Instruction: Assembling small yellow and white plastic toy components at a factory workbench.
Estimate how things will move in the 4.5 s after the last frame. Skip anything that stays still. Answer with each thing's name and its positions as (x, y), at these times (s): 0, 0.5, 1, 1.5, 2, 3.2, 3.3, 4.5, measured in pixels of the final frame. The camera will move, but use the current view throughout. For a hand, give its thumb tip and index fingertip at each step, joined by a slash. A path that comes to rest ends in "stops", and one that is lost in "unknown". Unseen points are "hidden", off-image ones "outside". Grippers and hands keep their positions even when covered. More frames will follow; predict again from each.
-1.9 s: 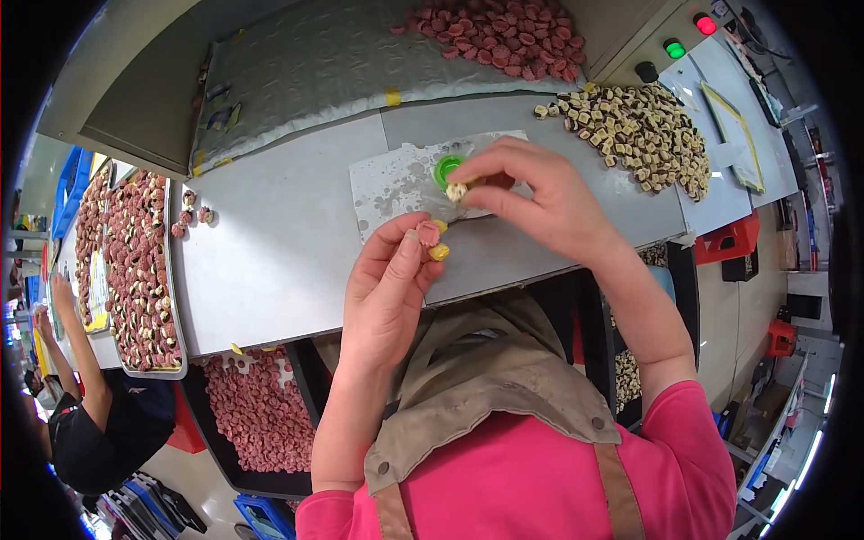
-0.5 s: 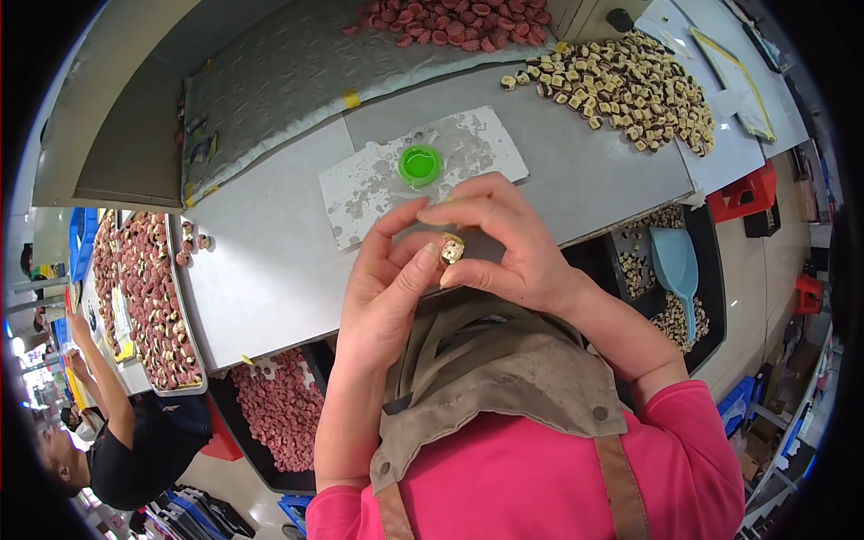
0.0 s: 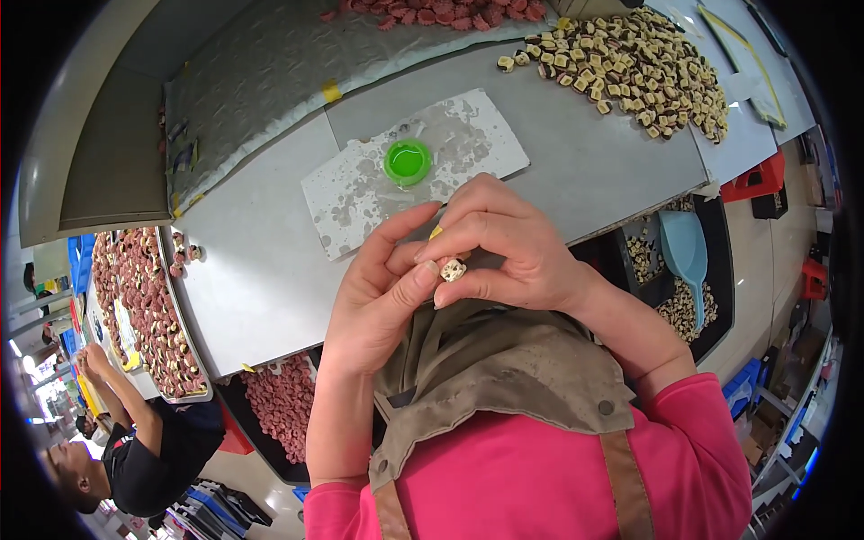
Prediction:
pink plastic toy cap: hidden hidden hidden (433, 253) (438, 254) (196, 257) stops
cream and brown toy piece: (452, 270) (447, 258) (448, 258) (420, 254) (429, 255) (189, 253) stops
pink plastic toy cap: hidden hidden hidden hidden hidden hidden (343, 38) (372, 253)
cream and brown toy piece: hidden hidden hidden hidden hidden (546, 128) (576, 135) (556, 143)
left hand: (432, 264)/(427, 205) (431, 264)/(422, 201) (437, 263)/(428, 205) (414, 249)/(423, 203) (418, 252)/(423, 206) (378, 27)/(366, 17) (362, 41)/(350, 29) (350, 267)/(357, 226)
right hand: (443, 302)/(434, 260) (442, 302)/(435, 260) (448, 298)/(454, 262) (440, 292)/(438, 246) (459, 261)/(438, 248) (565, 142)/(551, 125) (586, 152)/(579, 130) (564, 156)/(558, 137)

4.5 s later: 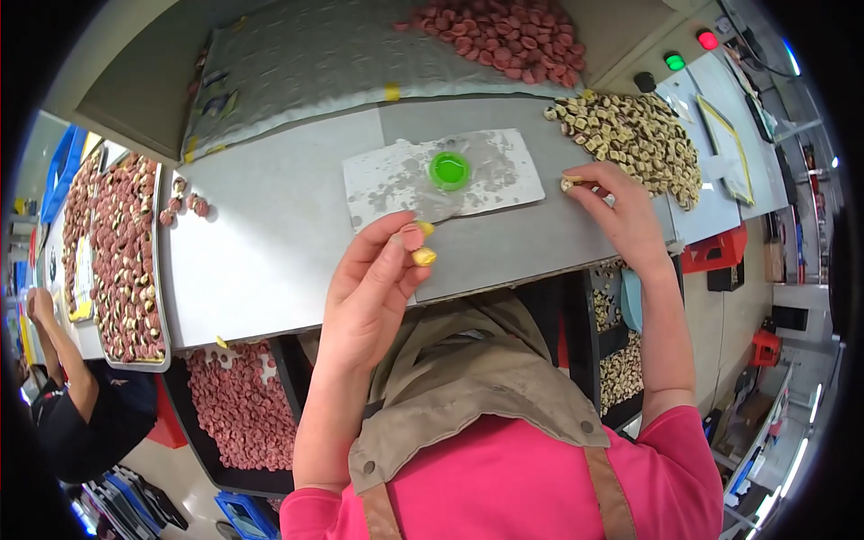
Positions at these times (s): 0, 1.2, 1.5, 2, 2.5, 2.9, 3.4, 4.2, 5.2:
pink plastic toy cap: (410, 238) (410, 236) (421, 245) (439, 260) (439, 259) (438, 259) (437, 251) (211, 225) (211, 225)
cream and brown toy piece: (568, 184) (424, 233) (443, 250) (473, 259) (475, 254) (470, 250) (465, 246) hidden hidden
left hand: (390, 245)/(399, 211) (399, 237)/(410, 215) (425, 245)/(434, 226) (450, 247)/(456, 222) (487, 273)/(465, 205) (481, 254)/(459, 213) (457, 239)/(457, 212) (440, 86)/(439, 59) (398, 189)/(402, 168)
right hand: (573, 194)/(570, 179) (438, 242)/(428, 220) (453, 257)/(456, 235) (471, 273)/(475, 230) (470, 271)/(474, 237) (469, 275)/(476, 241) (474, 268)/(477, 242) (581, 152)/(583, 140) (568, 223)/(575, 203)

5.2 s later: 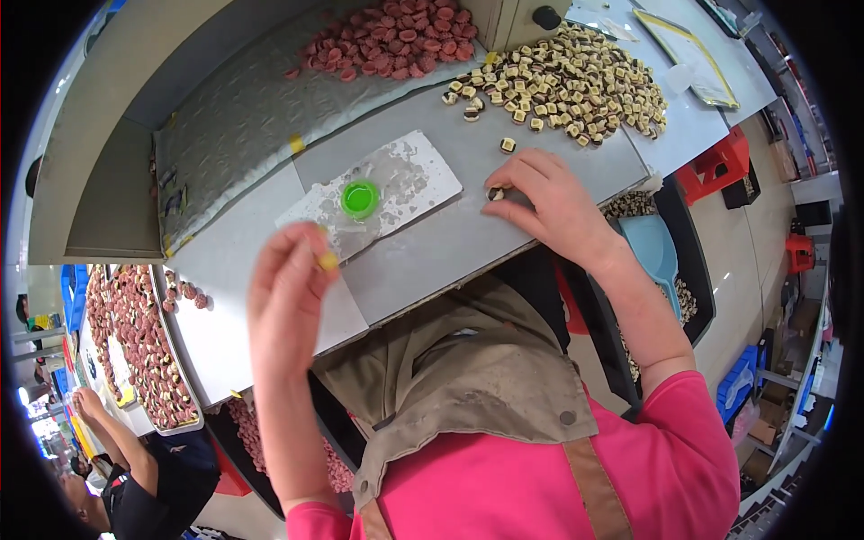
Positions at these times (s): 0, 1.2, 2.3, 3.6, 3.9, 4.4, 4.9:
pink plastic toy cap: (313, 240) (378, 259) (384, 260) hidden (398, 270) (280, 270) (185, 271)
cream and brown toy piece: (495, 194) (437, 202) (338, 279) (389, 279) (377, 280) hidden hidden
left hand: (295, 248)/(302, 224) (323, 297)/(327, 264) (323, 281)/(336, 254) (384, 279)/(375, 236) (362, 271)/(379, 240) (225, 281)/(220, 271) (275, 117)/(265, 91)
right hand: (497, 209)/(498, 186) (450, 208)/(437, 195) (356, 276)/(335, 267) (401, 297)/(387, 264) (398, 295)/(381, 263) (477, 189)/(472, 157) (506, 171)/(502, 157)

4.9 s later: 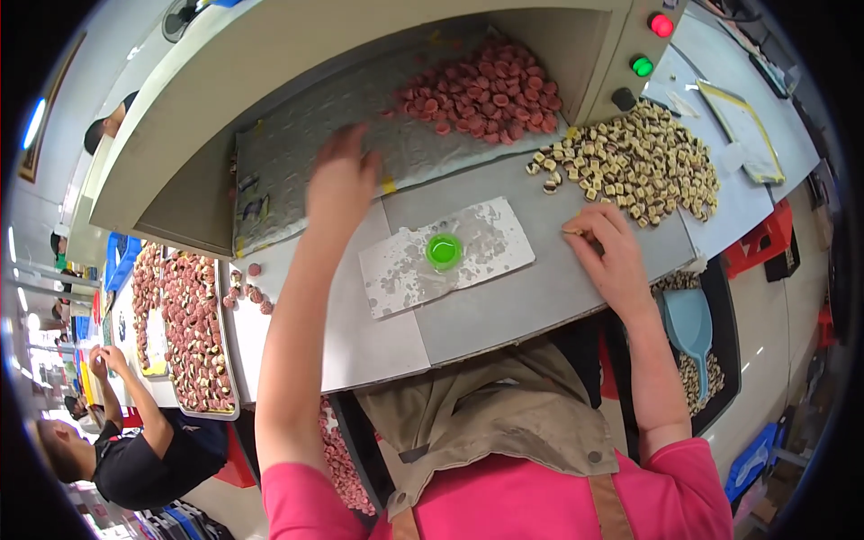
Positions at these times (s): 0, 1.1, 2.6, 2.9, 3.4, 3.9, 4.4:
pink plastic toy cap: hidden (420, 313) (408, 316) (411, 315) (467, 319) hidden hidden
cream and brown toy piece: (572, 232) (555, 241) (408, 314) (417, 311) (476, 320) hidden hidden
left hand: (372, 154)/(364, 127) (420, 327)/(415, 292) (391, 323)/(399, 295) (406, 327)/(403, 302) (459, 336)/(444, 288) (482, 327)/(466, 291) (436, 326)/(451, 301)
right hand: (574, 243)/(573, 230) (564, 250)/(558, 238) (422, 315)/(407, 301) (426, 328)/(417, 307) (466, 336)/(461, 307) (482, 340)/(485, 315) (459, 340)/(457, 320)

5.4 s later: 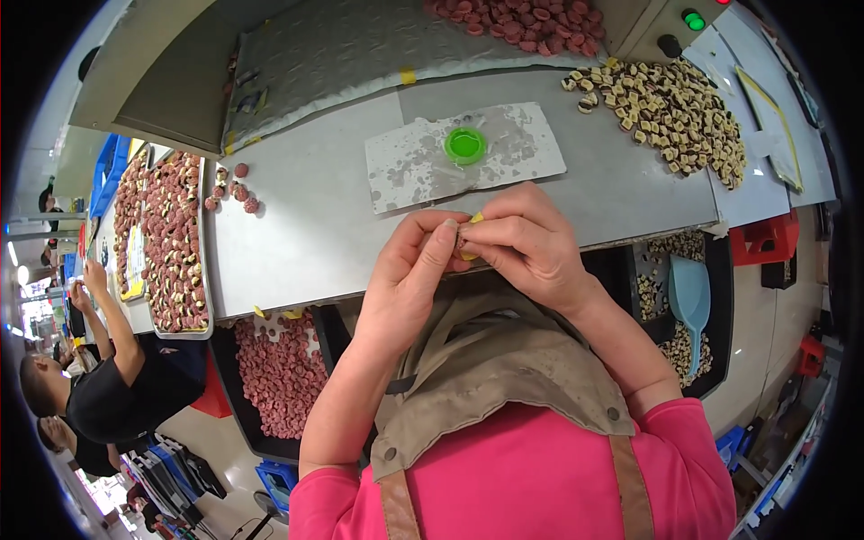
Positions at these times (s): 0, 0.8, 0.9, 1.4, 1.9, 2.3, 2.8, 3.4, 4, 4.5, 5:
pink plastic toy cap: hidden hidden hidden (392, 76) (379, 214) (414, 225) (424, 214) (436, 200) (430, 188) stops
cream and brown toy piece: (587, 104) (587, 104) (582, 105) (596, 140) (606, 173) (607, 176) (609, 179) (593, 172) (471, 148) (462, 171) (447, 194)
left hand: (446, 228)/(462, 216) (402, 71)/(404, 52) (460, 46)/(456, 30) (400, 84)/(399, 67) (398, 208)/(396, 181) (436, 221)/(435, 200) (449, 214)/(464, 187) (410, 207)/(429, 178) (417, 199)/(421, 168) (407, 196)/(429, 173) (426, 207)/(428, 175)
right hand: (477, 249)/(474, 238) (632, 145)/(630, 125) (601, 130)/(596, 106) (599, 126)/(590, 109) (612, 186)/(601, 168) (606, 185)/(594, 169) (617, 191)/(610, 172) (600, 183)/(597, 165) (482, 149)/(471, 135) (482, 172)/(463, 153) (453, 207)/(442, 184)

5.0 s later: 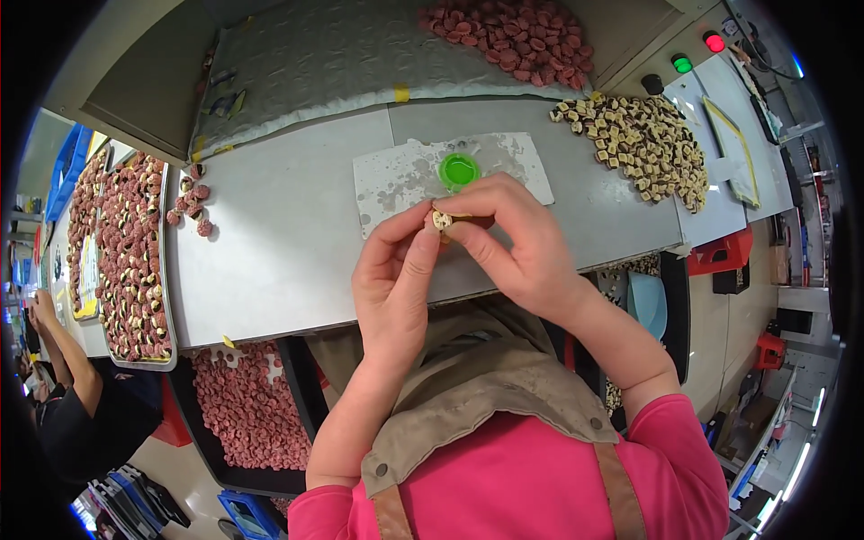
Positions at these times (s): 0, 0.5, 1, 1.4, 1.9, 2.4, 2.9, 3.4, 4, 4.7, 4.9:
pink plastic toy cap: (432, 220) (479, 252) (481, 251) (483, 250) (486, 249) hidden hidden hidden hidden hidden hidden
cream and brown toy piece: (441, 220) (487, 254) (494, 255) (496, 254) (478, 249) hidden hidden hidden hidden hidden hidden
pink plastic toy cap: hidden hidden hidden hidden hidden hidden hidden hidden (349, 168) (422, 229) (424, 228)
cream and brown toy piece: hidden hidden hidden hidden hidden hidden (560, 114) (566, 168) (569, 171) (462, 174) (460, 172)
left hand: (426, 234)/(424, 200) (466, 250)/(453, 194) (475, 240)/(470, 198) (492, 241)/(485, 207) (474, 235)/(473, 207) (443, 247)/(435, 214) (271, 158)/(266, 136) (489, 62)/(489, 47) (349, 172)/(349, 147) (405, 235)/(413, 200) (407, 236)/(415, 205)
right hand: (454, 236)/(445, 211) (480, 277)/(478, 238) (486, 275)/(493, 238) (489, 276)/(494, 237) (486, 269)/(490, 232) (502, 262)/(493, 232) (566, 126)/(562, 110) (571, 186)/(569, 166) (577, 182)/(576, 167) (475, 178)/(468, 162) (475, 180)/(465, 164)

